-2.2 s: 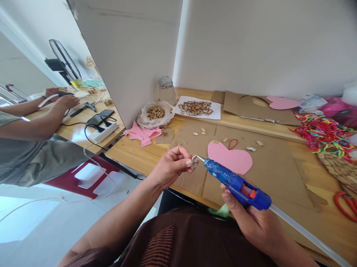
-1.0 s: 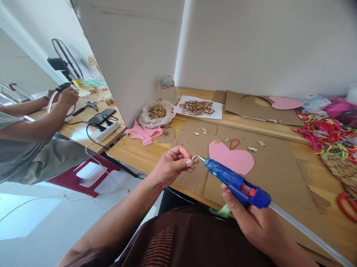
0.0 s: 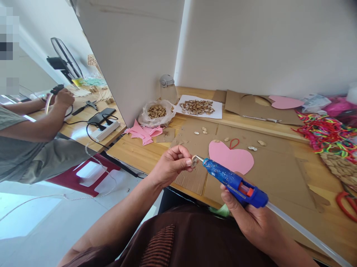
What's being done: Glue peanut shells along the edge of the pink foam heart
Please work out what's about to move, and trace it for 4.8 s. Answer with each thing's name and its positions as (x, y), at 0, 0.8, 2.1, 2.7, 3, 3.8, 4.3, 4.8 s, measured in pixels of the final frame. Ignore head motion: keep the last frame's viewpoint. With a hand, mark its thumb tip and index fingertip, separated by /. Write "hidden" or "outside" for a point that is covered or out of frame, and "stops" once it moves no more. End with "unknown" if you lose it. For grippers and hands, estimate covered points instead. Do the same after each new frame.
peanut shell half: (194, 160) (192, 160) (192, 160) (192, 160) (193, 159) (193, 161) (193, 162) (189, 155)
left hand: (194, 161)/(187, 159) (191, 161)/(185, 160) (191, 160)/(184, 159) (191, 160)/(184, 159) (192, 160)/(185, 158) (192, 162)/(186, 160) (193, 162)/(186, 160) (188, 156)/(182, 154)

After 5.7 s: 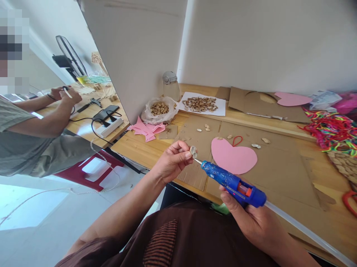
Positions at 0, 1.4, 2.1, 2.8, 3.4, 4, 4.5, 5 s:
right hand: (224, 194)/(221, 191) (226, 192)/(229, 200) (225, 195)/(225, 189) (225, 195)/(226, 191) (226, 193)/(230, 198) stops

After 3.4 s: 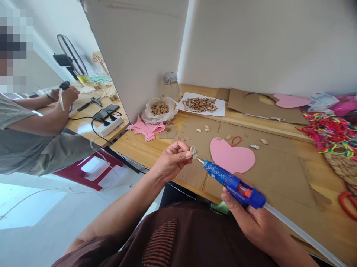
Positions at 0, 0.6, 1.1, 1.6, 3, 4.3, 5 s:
blue hot glue gun: (232, 184) (233, 183) (232, 184) (233, 183) (275, 173) (277, 146) (273, 155)
peanut shell half: (193, 152) (194, 152) (193, 152) (193, 152) (183, 138) (220, 137) (224, 142)
pink foam heart with tassel: (233, 156) (233, 156) (233, 156) (233, 156) (233, 156) (236, 156) (236, 163)
left hand: (193, 154)/(185, 152) (193, 155)/(186, 153) (193, 154)/(186, 153) (193, 154)/(185, 153) (183, 141)/(176, 140) (222, 139)/(218, 137) (223, 144)/(223, 141)
right hand: (224, 192)/(228, 197) (225, 191)/(226, 193) (224, 193)/(225, 194) (224, 191)/(226, 195) (257, 181)/(251, 182) (261, 149)/(252, 151) (263, 155)/(253, 152)

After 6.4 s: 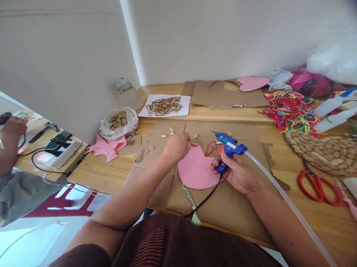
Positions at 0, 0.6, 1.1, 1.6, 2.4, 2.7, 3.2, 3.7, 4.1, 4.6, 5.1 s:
left hand: (189, 146)/(189, 142) (182, 140)/(185, 140) (182, 146)/(185, 143) (189, 145)/(191, 140) (188, 145)/(191, 140) (181, 139)/(186, 137) (185, 145)/(192, 142) (183, 141)/(188, 140) (187, 144)/(195, 144) stops

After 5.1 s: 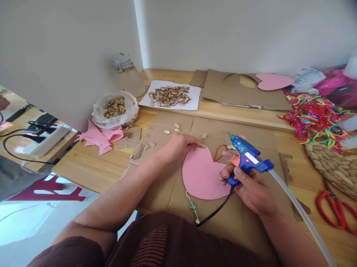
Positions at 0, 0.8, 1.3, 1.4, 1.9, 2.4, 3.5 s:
blue hot glue gun: (248, 156) (242, 157) (242, 158) (242, 158) (248, 160) (252, 161) (292, 188)
peanut shell half: (194, 147) (194, 147) (194, 147) (194, 147) (194, 147) (195, 149) (177, 154)
left hand: (191, 146)/(202, 147) (192, 146)/(200, 142) (192, 146)/(202, 145) (193, 147)/(202, 146) (184, 137)/(187, 130) (187, 169)/(195, 169) (189, 209)/(211, 219)
right hand: (235, 166)/(226, 153) (231, 168)/(222, 158) (230, 167)/(222, 156) (229, 167)/(221, 156) (237, 170)/(228, 158) (240, 170)/(229, 156) (268, 187)/(258, 172)

